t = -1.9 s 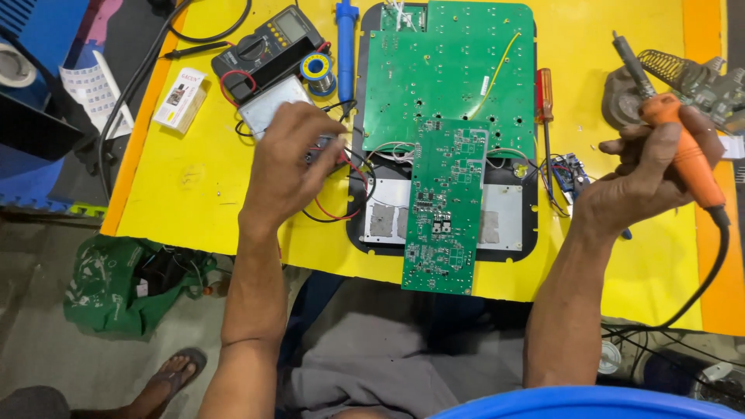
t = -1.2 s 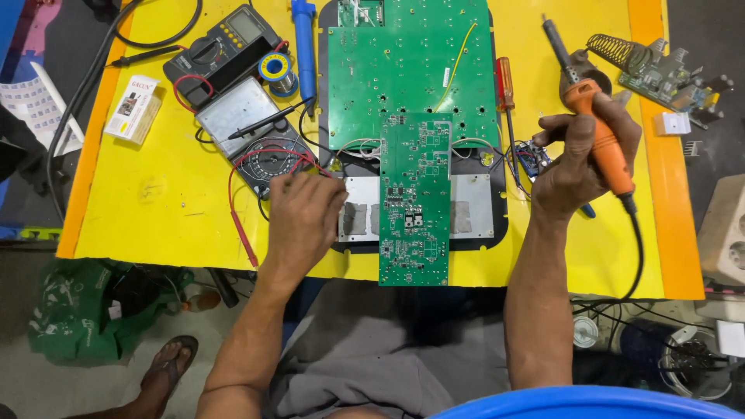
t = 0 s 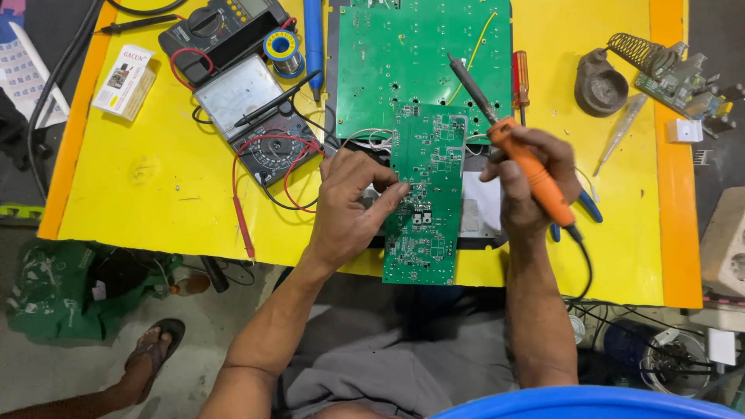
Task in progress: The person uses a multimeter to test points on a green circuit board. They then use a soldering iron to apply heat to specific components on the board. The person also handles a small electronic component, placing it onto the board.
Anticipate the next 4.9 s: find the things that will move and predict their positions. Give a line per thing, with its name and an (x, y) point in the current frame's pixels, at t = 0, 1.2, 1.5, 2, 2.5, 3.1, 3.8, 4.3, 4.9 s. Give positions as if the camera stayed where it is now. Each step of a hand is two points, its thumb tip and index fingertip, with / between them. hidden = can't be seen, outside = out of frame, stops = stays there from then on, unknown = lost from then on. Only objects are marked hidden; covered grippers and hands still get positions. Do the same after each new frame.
orange soldering iron: (516, 151) (521, 241) (520, 242) (508, 257) (525, 255) (527, 252) (536, 254) (523, 257) (520, 255)
left hand: (407, 184)/(397, 188) (400, 200)/(393, 209) (401, 201)/(392, 211) (399, 200)/(392, 211) (398, 200)/(389, 209) (405, 198)/(395, 204) stops
right hand: (505, 161)/(520, 132) (519, 233)/(515, 228) (515, 235)/(514, 230) (490, 252)/(494, 241) (521, 257)/(518, 243) (518, 248)/(518, 236) (531, 246)/(530, 237) (509, 243)/(510, 233) (502, 242)/(504, 231)

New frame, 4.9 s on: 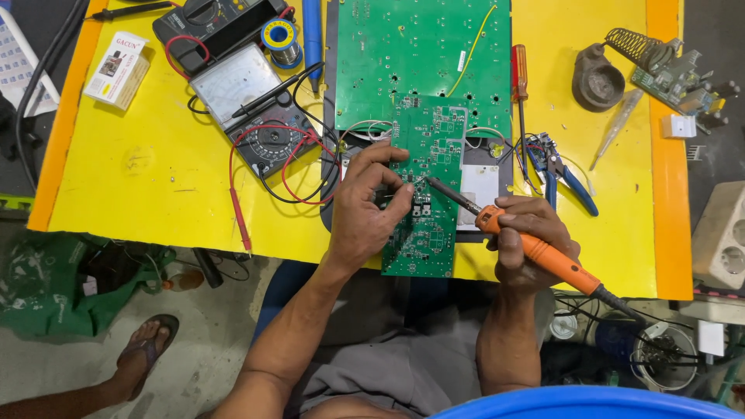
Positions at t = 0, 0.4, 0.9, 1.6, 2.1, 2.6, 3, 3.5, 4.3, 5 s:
orange soldering iron: (524, 239) (523, 238) (618, 228) (724, 126) (721, 99) (699, 94) (684, 88) stops
narrow green circuit board: (424, 186) (424, 187) (425, 185) (429, 180) (426, 180) (416, 180) (398, 174) (420, 177) (431, 149) (427, 151)
left hand: (412, 184)/(401, 192) (412, 183)/(401, 193) (396, 186)/(387, 186) (395, 199)/(389, 192) (404, 209)/(391, 185) (386, 203)/(382, 177) (358, 191)/(360, 171) (386, 208)/(387, 181) (395, 182)/(395, 159) (424, 146)/(426, 136)
right hand: (504, 228)/(506, 217) (508, 227)/(507, 217) (634, 222)/(633, 217) (732, 121)/(727, 102) (726, 95)/(727, 78) (706, 92)/(696, 73) (484, 180)/(486, 172) (480, 166)/(482, 162) (466, 95)/(469, 93) (452, 132)/(450, 123)

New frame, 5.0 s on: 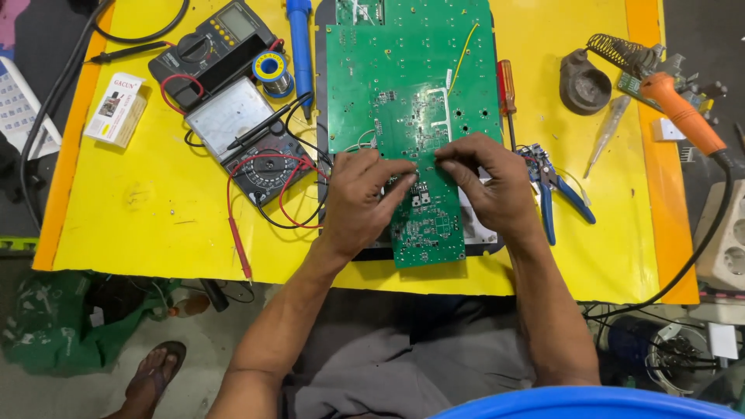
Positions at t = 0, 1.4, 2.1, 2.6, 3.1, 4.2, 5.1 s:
tiny black electronic component: (417, 170) (415, 138) (415, 139) (417, 135) (415, 135) (414, 139) (412, 167)
left hand: (415, 174)/(416, 164) (413, 141)/(414, 129) (411, 140)/(413, 127) (411, 140)/(413, 127) (411, 141)/(415, 127) (412, 143)/(411, 129) (410, 170)/(409, 160)
right hand: (441, 158)/(439, 150) (465, 109)/(466, 105) (421, 138)/(422, 134) (423, 133)/(423, 129) (423, 133)/(422, 129) (421, 136)/(419, 129) (454, 121)/(453, 115)

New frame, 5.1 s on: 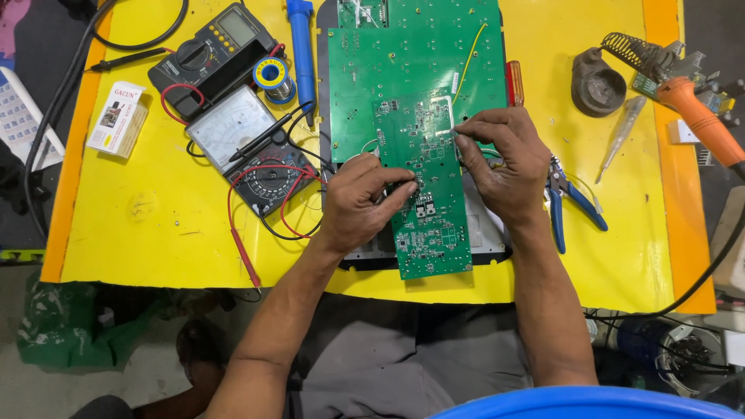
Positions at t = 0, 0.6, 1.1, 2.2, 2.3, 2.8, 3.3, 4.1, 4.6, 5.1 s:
tiny black electronic component: (417, 179) (419, 180) (406, 157) (416, 158) (415, 158) (417, 158) (418, 162) (417, 165) (418, 179) (418, 180)
left hand: (415, 182)/(414, 172) (416, 182)/(417, 174) (403, 161)/(405, 151) (410, 158)/(411, 148) (410, 159)/(412, 149) (412, 163)/(413, 154) (412, 164)/(415, 156) (412, 165)/(413, 159) (415, 180)/(413, 176) (418, 181)/(414, 182)
right hand: (461, 131)/(459, 124) (455, 137)/(454, 133) (454, 138)/(453, 133) (421, 154)/(421, 146) (423, 153)/(421, 147) (426, 153)/(420, 148) (423, 156)/(420, 153) (420, 164)/(420, 161) (459, 137)/(458, 137) (456, 141)/(454, 141)

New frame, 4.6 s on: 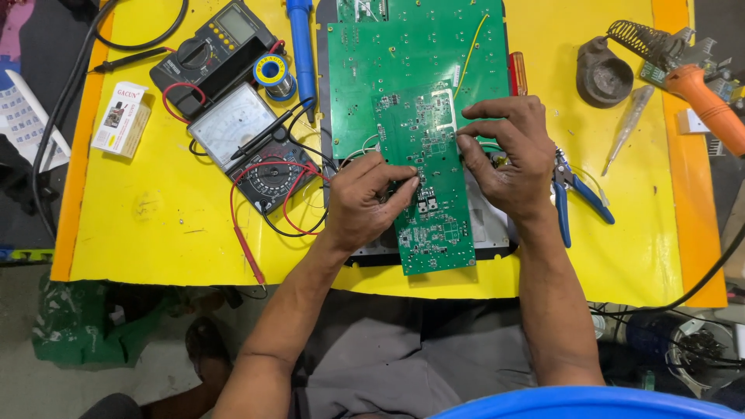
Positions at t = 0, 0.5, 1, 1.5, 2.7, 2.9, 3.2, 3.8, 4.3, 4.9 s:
tiny black electronic component: (419, 175) (419, 176) (410, 161) (395, 149) (420, 176) stops
left hand: (416, 176)/(415, 171) (419, 176)/(416, 178) (407, 166)/(409, 155) (394, 150)/(394, 143) (418, 177)/(418, 169) (417, 177)/(417, 168) (418, 178)/(417, 169) (418, 174)/(417, 169) stops
right hand: (460, 131)/(459, 131) (457, 135)/(455, 136) (445, 150)/(443, 147) (441, 153)/(439, 150) (446, 153)/(444, 150) (448, 155)/(446, 150) (449, 155)/(447, 151) (447, 156)/(447, 152) (431, 172)/(430, 164) (420, 171)/(418, 168)

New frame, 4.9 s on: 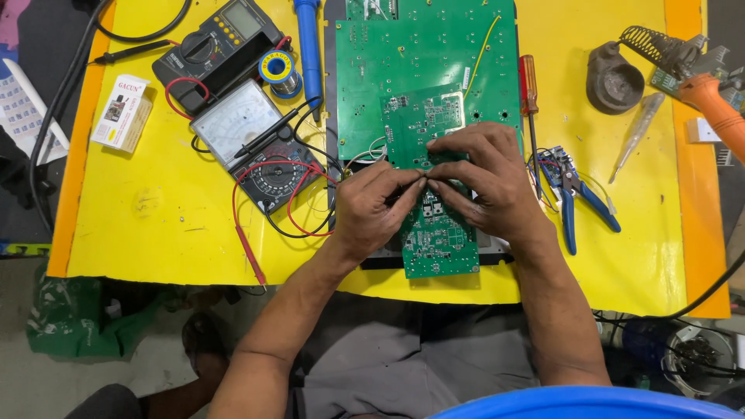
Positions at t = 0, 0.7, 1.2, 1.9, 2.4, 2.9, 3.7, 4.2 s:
tiny black electronic component: (426, 177) (408, 163) (409, 164) (422, 171) (432, 176) stops
left hand: (420, 177)/(423, 174) (398, 163)/(410, 156) (403, 163)/(411, 156) (384, 155)/(381, 137) (425, 178)/(429, 176) stops
right hand: (428, 174)/(427, 172) (424, 177)/(423, 173) (426, 175)/(426, 170) (444, 161)/(444, 162) (433, 167)/(435, 169) (430, 172)/(434, 174) (424, 176)/(427, 168) (425, 174)/(428, 168)

